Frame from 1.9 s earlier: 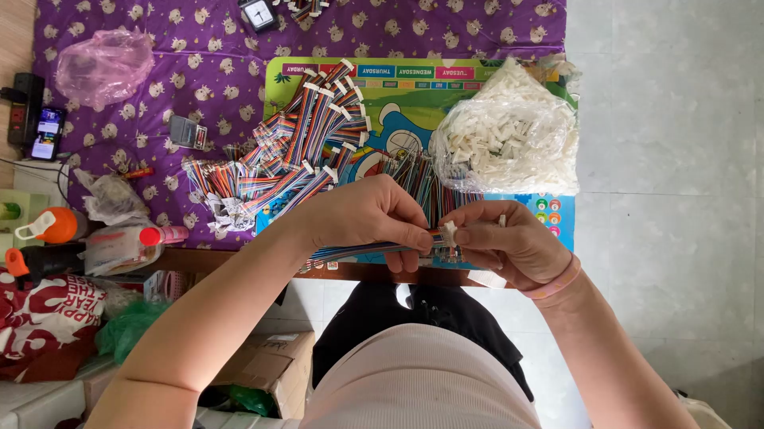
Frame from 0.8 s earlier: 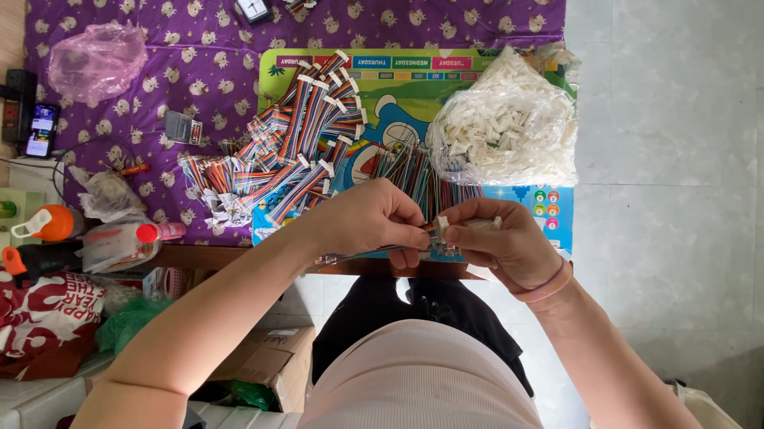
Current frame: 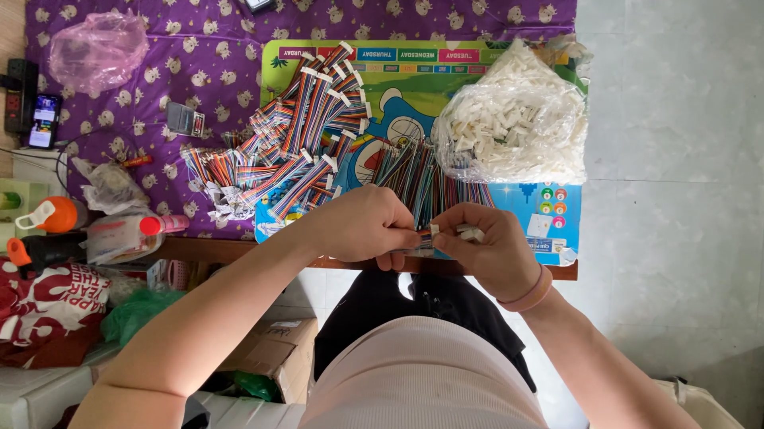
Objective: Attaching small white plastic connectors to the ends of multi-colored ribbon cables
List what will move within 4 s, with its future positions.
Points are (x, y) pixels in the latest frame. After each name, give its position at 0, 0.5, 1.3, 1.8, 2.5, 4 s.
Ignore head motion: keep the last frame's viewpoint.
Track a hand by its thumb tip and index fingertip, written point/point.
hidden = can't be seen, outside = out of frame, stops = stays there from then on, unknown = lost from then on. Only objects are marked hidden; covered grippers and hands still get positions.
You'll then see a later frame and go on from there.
multi-colored ribbon cable: (382, 248) (408, 224) (430, 195) (296, 190) stops
multi-colored ribbon cable: hidden hidden hidden (385, 178) (405, 169) (382, 246)
handful of white plastic connectors: (470, 234) (470, 224) (479, 202) (488, 211) hidden (466, 222)
small white plastic connector: (434, 230) (435, 221) (443, 197) (323, 163) stops
left hand: (414, 239)/(417, 257) (418, 220)/(414, 241) (427, 202)/(428, 201) (376, 205)/(366, 194) (415, 208)/(424, 207) (416, 208)/(425, 211)
right hand: (437, 233)/(432, 231) (432, 228)/(433, 221) (443, 205)/(440, 199) (486, 174)/(462, 186) (409, 222)/(404, 224) (458, 204)/(439, 189)

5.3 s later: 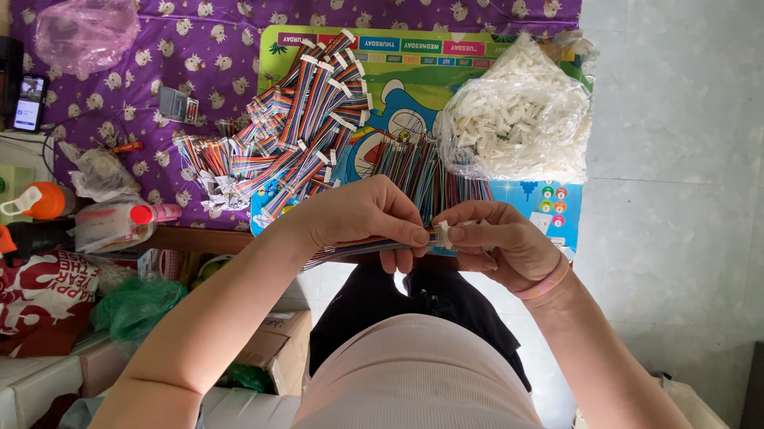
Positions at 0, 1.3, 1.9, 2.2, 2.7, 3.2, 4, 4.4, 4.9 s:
multi-colored ribbon cable: (368, 247) (363, 234) (368, 244) (371, 245) (378, 239) (365, 256) (401, 232) (402, 238) (395, 256)
left hand: (428, 241)/(425, 253) (423, 228)/(423, 239) (432, 231)/(428, 241) (434, 233)/(428, 251) (425, 203)/(427, 222) (427, 214)/(431, 234) (413, 215)/(399, 240) (423, 227)/(416, 244) (426, 236)/(428, 247)
right hand: (452, 240)/(439, 222) (447, 229)/(438, 214) (447, 233)/(445, 228) (444, 230)/(444, 228) (448, 227)/(448, 225) (445, 237)/(443, 233) (437, 236)/(437, 234) (445, 232)/(444, 227) (446, 249)/(446, 243)

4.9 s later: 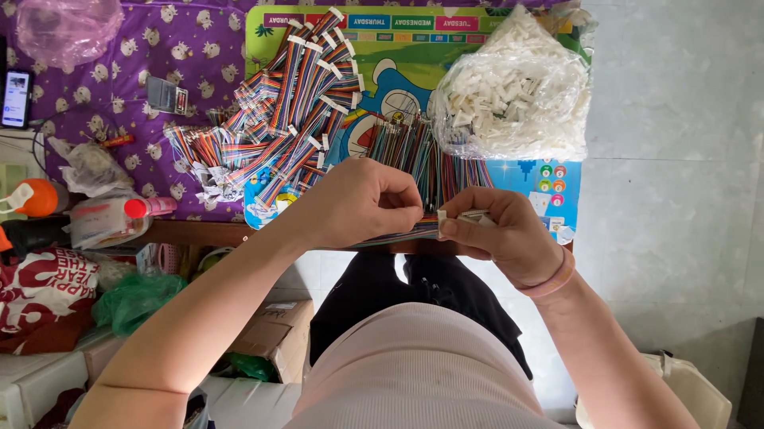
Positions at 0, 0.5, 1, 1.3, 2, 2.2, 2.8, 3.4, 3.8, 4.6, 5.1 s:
multi-colored ribbon cable: (388, 237) (414, 225) (413, 216) (416, 212) (286, 170) (281, 162) hidden hidden hidden hidden hidden
multi-colored ribbon cable: hidden hidden hidden hidden hidden (365, 167) (411, 159) (440, 146) (458, 131) (440, 114) (441, 125)
handful of white plastic connectors: (475, 218) (479, 213) (479, 216) (473, 213) (492, 200) (486, 202) (432, 219) hidden hidden hidden hidden
small white plastic connector: (442, 219) (447, 213) (445, 214) (442, 206) (318, 145) (311, 141) hidden hidden hidden hidden hidden
left hand: (418, 214)/(421, 226) (432, 205)/(427, 218) (424, 222)/(421, 235) (427, 215)/(421, 230) (323, 154)/(319, 144) (356, 193)/(349, 192) (399, 189)/(404, 190) (459, 176)/(470, 174) (472, 177)/(488, 179) (448, 172)/(462, 167) (449, 128)/(460, 126)
right hand: (440, 228)/(440, 221) (446, 221)/(446, 217) (449, 220)/(447, 217) (444, 214)/(444, 210) (483, 165)/(466, 171) (475, 170)/(457, 170) (408, 190)/(397, 203) (432, 210)/(440, 224) (445, 206)/(448, 217) (446, 194)/(446, 207) (442, 206)/(452, 221)

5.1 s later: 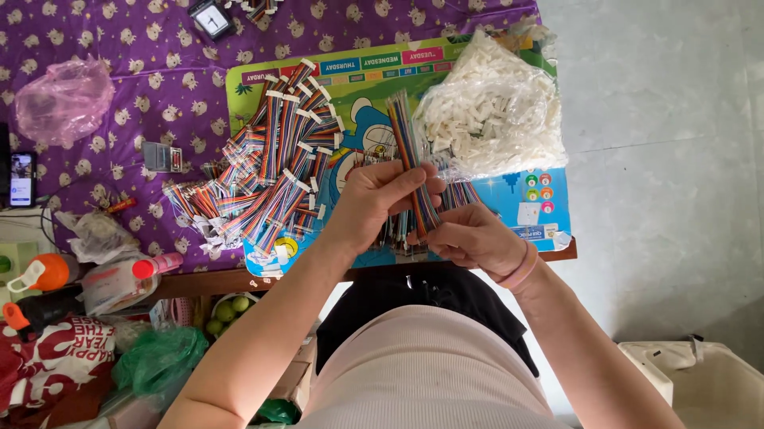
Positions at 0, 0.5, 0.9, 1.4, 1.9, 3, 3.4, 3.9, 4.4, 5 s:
multi-colored ribbon cable: (413, 164) (401, 237) (398, 240) (396, 236) (387, 226) (379, 232) (373, 235) (369, 227) stops
handful of white plastic connectors: hidden hidden hidden hidden (451, 206) (463, 216) (473, 226) (482, 224) stops
left hand: (420, 167)/(432, 162) (432, 201)/(436, 204) (429, 208)/(433, 211) (428, 204)/(434, 206) (416, 196)/(427, 201) (425, 212)/(428, 217) (420, 227)/(421, 233) (423, 220)/(424, 224) stops
right hand: (427, 240)/(438, 253) (445, 171)/(427, 182) (428, 179)/(420, 191) (439, 175)/(428, 186) (446, 194)/(415, 160) (441, 197)/(430, 191) (437, 212)/(427, 199) (446, 213)/(433, 197) stops

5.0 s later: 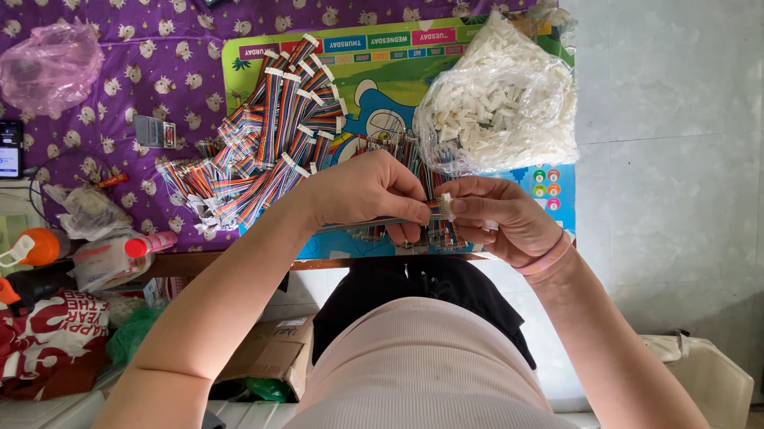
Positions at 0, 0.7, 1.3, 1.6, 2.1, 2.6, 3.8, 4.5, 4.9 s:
multi-colored ribbon cable: (372, 222) (373, 227) (389, 215) (407, 212) (426, 181) (428, 174) hidden hidden hidden
multi-colored ribbon cable: hidden hidden hidden hidden hidden hidden (364, 184) (396, 187) (422, 171)
handful of white plastic connectors: (489, 225) (475, 198) (470, 199) (468, 199) (480, 183) hidden (473, 200) (416, 239) (448, 244)
small white plastic connector: (446, 205) (442, 193) (440, 195) (437, 198) (450, 174) (451, 167) hidden hidden hidden
left hand: (428, 217)/(433, 222) (427, 214)/(428, 222) (430, 209)/(433, 223) (419, 205)/(422, 227) (437, 185)/(431, 206) (442, 169)/(434, 194) (357, 198)/(351, 207) (400, 170)/(395, 175) (433, 189)/(413, 205)
right hand: (455, 211)/(440, 192) (447, 204)/(442, 197) (443, 205)/(440, 200) (439, 207)/(435, 201) (453, 183)/(448, 179) (454, 175)/(451, 170) (458, 157)/(441, 163) (393, 209)/(391, 231) (430, 213)/(418, 221)

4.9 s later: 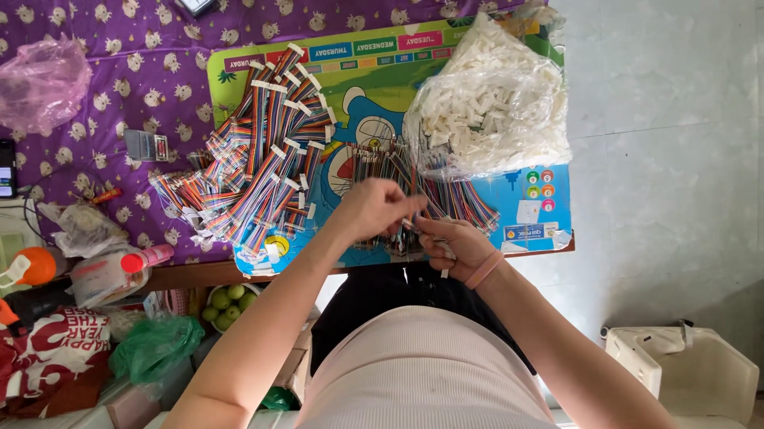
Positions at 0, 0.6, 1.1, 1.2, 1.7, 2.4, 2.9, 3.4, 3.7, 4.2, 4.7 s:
multi-colored ribbon cable: (413, 179) (384, 166) (393, 154) (389, 157) (393, 194) (406, 244) (403, 245) (401, 245) (392, 254) (395, 237) (393, 243)
handful of white plastic connectors: (443, 250) (447, 245) hidden hidden hidden hidden hidden hidden hidden (457, 213) (466, 228)
left hand: (425, 198)/(406, 214) (394, 211)/(386, 217) (421, 200)/(429, 196) (422, 192)/(430, 187) (380, 139)/(394, 130) (438, 212)/(446, 218) (434, 210)/(442, 218) (436, 209)/(442, 212) (433, 216)/(437, 218) (427, 218)/(433, 221) (430, 231)/(436, 234)
right hand: (424, 220)/(412, 228) (439, 193)/(400, 234) (420, 218)/(421, 233) (417, 222)/(426, 239) (422, 239)/(418, 257) (432, 185)/(426, 188) (443, 179)/(434, 195) (440, 179)/(433, 189) (430, 181)/(421, 187) (444, 196)/(422, 164) (448, 202)/(425, 198)

